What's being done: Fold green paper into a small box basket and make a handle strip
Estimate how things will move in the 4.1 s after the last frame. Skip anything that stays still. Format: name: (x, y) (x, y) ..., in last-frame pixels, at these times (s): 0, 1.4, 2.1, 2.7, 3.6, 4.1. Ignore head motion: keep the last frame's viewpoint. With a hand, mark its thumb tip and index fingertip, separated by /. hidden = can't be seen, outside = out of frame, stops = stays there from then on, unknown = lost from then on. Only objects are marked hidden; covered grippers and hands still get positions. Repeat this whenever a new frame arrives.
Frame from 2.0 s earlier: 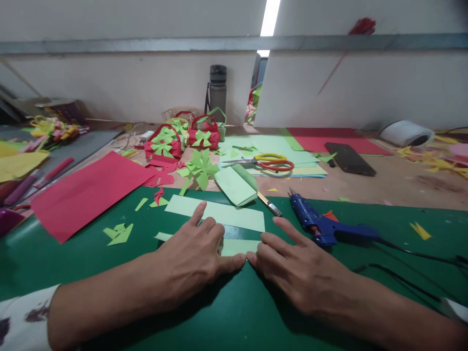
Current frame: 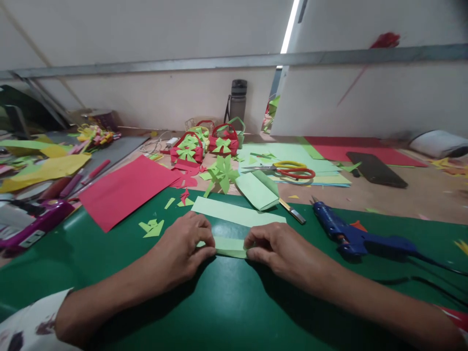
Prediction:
left hand: (215, 245)/(210, 256) (196, 238)/(192, 250) (196, 242)/(196, 245) (210, 258)/(244, 260) (161, 246)/(192, 250) (199, 267)/(210, 261)
right hand: (254, 253)/(254, 261) (250, 248)/(253, 257) (252, 247)/(254, 256) (254, 249)/(250, 243) stops

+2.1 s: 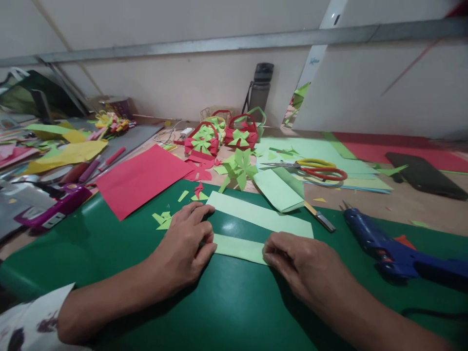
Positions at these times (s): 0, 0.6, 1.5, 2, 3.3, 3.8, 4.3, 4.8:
light green folded paper strip: (250, 251) (254, 251) (256, 252) (256, 253) (290, 268) (286, 225) (290, 226) (282, 231)
left hand: (209, 240)/(210, 244) (224, 259)/(263, 267) (173, 240)/(205, 249) (215, 271)/(227, 265) (278, 256)/(279, 262) (248, 218)/(256, 227) (273, 222)/(274, 216) (254, 224)/(251, 242)
right hand: (271, 253)/(272, 262) (272, 254)/(268, 247) (272, 253)/(270, 250) (272, 251)/(269, 251) (314, 261)/(295, 262) (347, 240)/(329, 261) (321, 237)/(311, 255) (319, 243)/(313, 263)

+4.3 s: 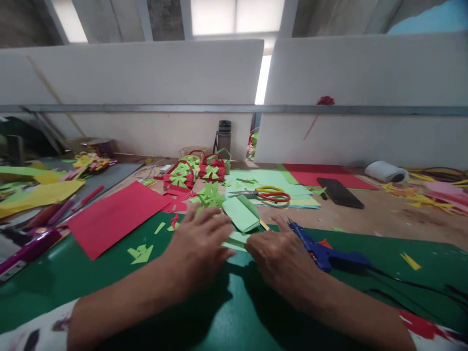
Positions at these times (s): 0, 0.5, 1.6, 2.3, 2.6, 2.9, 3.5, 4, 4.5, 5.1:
light green folded paper strip: (238, 239) (235, 244) (226, 273) (225, 272) (225, 271) (223, 271) (225, 272) stops
left hand: (224, 236)/(226, 232) (213, 241)/(213, 258) (215, 278)/(213, 291) (211, 265)/(205, 281) (211, 260)/(202, 277) (212, 261)/(203, 275) (210, 262)/(203, 275) (211, 259)/(203, 274) (206, 264)/(201, 276) (206, 264)/(207, 286)
right hand: (260, 244)/(257, 261) (258, 249)/(257, 266) (257, 274)/(254, 290) (255, 268)/(260, 284) (254, 265)/(261, 283) (253, 265)/(262, 283) (256, 267)/(264, 283) (267, 275)/(269, 286) (267, 274)/(268, 283) (269, 267)/(266, 285)

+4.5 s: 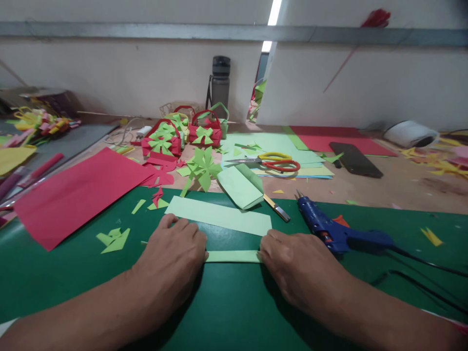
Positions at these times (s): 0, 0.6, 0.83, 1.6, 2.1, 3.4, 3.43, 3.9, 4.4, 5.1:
left hand: (199, 248)/(193, 260) (197, 256)/(200, 276) (201, 255)/(200, 277) (206, 253)/(199, 273) (208, 250)/(199, 267) (203, 249)/(213, 253) (204, 250)/(219, 250) (209, 263)/(244, 258) (209, 264)/(240, 261) (218, 261)/(258, 261)
right hand: (272, 257)/(273, 267) (278, 254)/(273, 273) (267, 257)/(270, 276) (266, 253)/(277, 275) (266, 249)/(277, 267) (272, 249)/(270, 260) (271, 249)/(268, 259) (263, 271)/(247, 262) (288, 279)/(274, 273) (281, 277)/(269, 269)

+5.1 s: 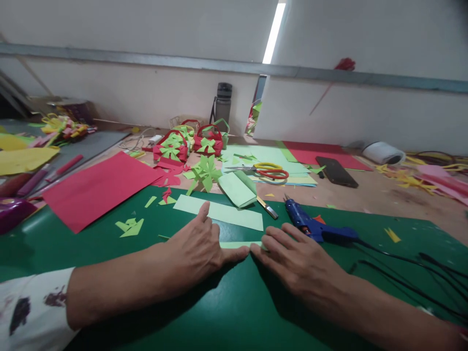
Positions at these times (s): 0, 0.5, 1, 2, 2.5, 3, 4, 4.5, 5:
light green folded paper strip: (225, 245) (220, 246) (217, 246) (222, 246) (215, 246) (216, 243) stops
left hand: (217, 248)/(251, 247) (202, 255)/(219, 251) (200, 255)/(215, 252) (215, 256)/(227, 256) (198, 244)/(192, 255) (179, 233)/(172, 248) (177, 233)/(173, 244) (188, 246)/(219, 242) (166, 247)/(199, 242)
right hand: (268, 258)/(259, 253) (264, 260)/(251, 249) (244, 257)/(227, 248) (234, 244)/(228, 244) (229, 244)/(235, 254) (229, 239)/(235, 250) (229, 235)/(233, 247) (229, 236)/(230, 243) (230, 237)/(231, 244)

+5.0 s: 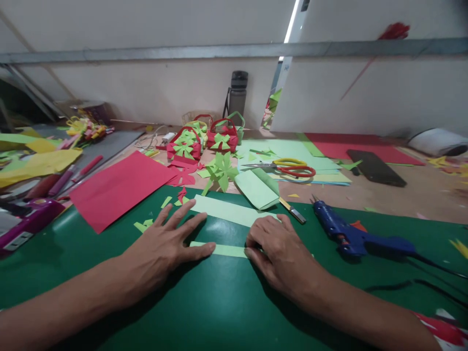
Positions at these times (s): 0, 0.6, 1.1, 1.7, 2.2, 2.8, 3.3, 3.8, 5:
light green folded paper strip: (240, 252) (241, 252) (243, 250) (259, 238) (258, 234) (277, 230) (261, 228) (258, 211) (260, 204)
left hand: (183, 251)/(217, 248) (226, 259)/(227, 254) (222, 242)/(223, 248) (237, 240)/(244, 251) (230, 225)/(240, 233) (262, 241)/(280, 220) (229, 224)/(241, 232) (210, 207)/(225, 213) (209, 186)/(221, 194)
right hand: (251, 244)/(253, 252) (252, 245)/(251, 251) (263, 245)/(262, 257) (274, 244)/(269, 254) (292, 244)/(281, 252) (292, 235)/(282, 245) (305, 236)/(289, 243) (333, 208)/(311, 219) (321, 222)/(300, 227)

